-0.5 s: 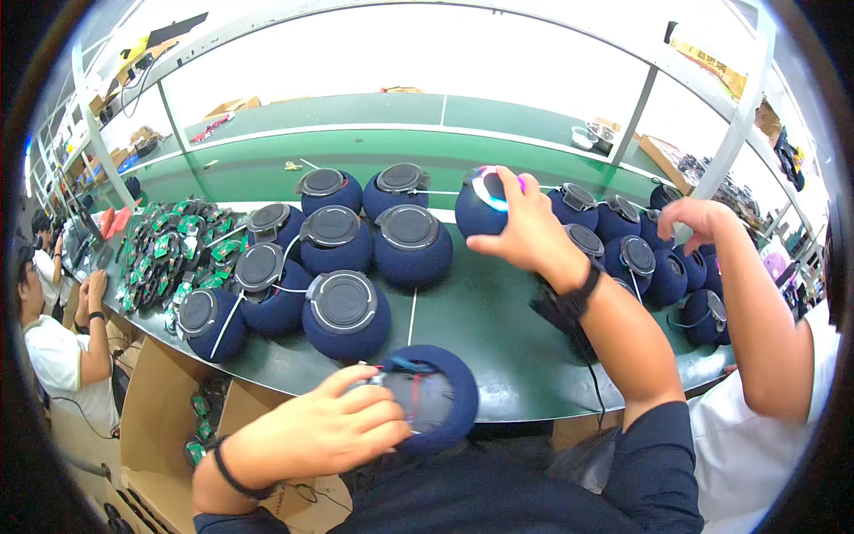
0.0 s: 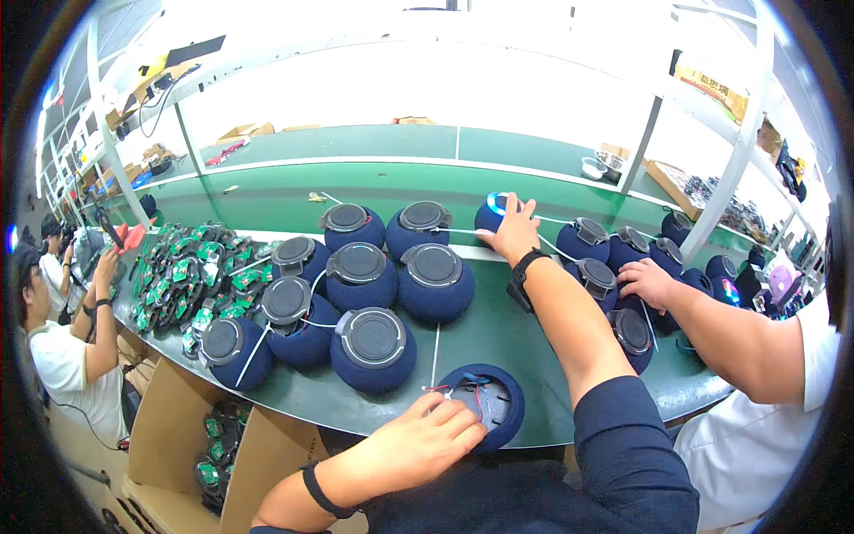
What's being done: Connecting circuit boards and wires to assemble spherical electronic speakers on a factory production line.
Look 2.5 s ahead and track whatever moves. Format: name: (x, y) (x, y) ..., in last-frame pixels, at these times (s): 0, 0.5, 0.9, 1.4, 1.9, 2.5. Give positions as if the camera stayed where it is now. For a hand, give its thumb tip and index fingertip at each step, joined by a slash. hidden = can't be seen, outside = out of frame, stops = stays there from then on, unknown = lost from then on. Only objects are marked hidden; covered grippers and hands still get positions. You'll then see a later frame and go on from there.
navy spherical speaker with light-up top: (499, 218) (513, 195) stops
open navy speaker shell with wires: (480, 406) (491, 375) (492, 367) (501, 364) (495, 367) (508, 380)
left hand: (460, 453)/(478, 435) (471, 427)/(490, 398) (471, 411)/(489, 383) (476, 411)/(455, 354) (483, 415)/(454, 356) (483, 413)/(471, 371)
right hand: (484, 239)/(512, 199) (486, 236)/(486, 213) (497, 223)/(505, 205) (529, 331)/(523, 330) (506, 377)/(504, 327) (516, 372)/(515, 342)

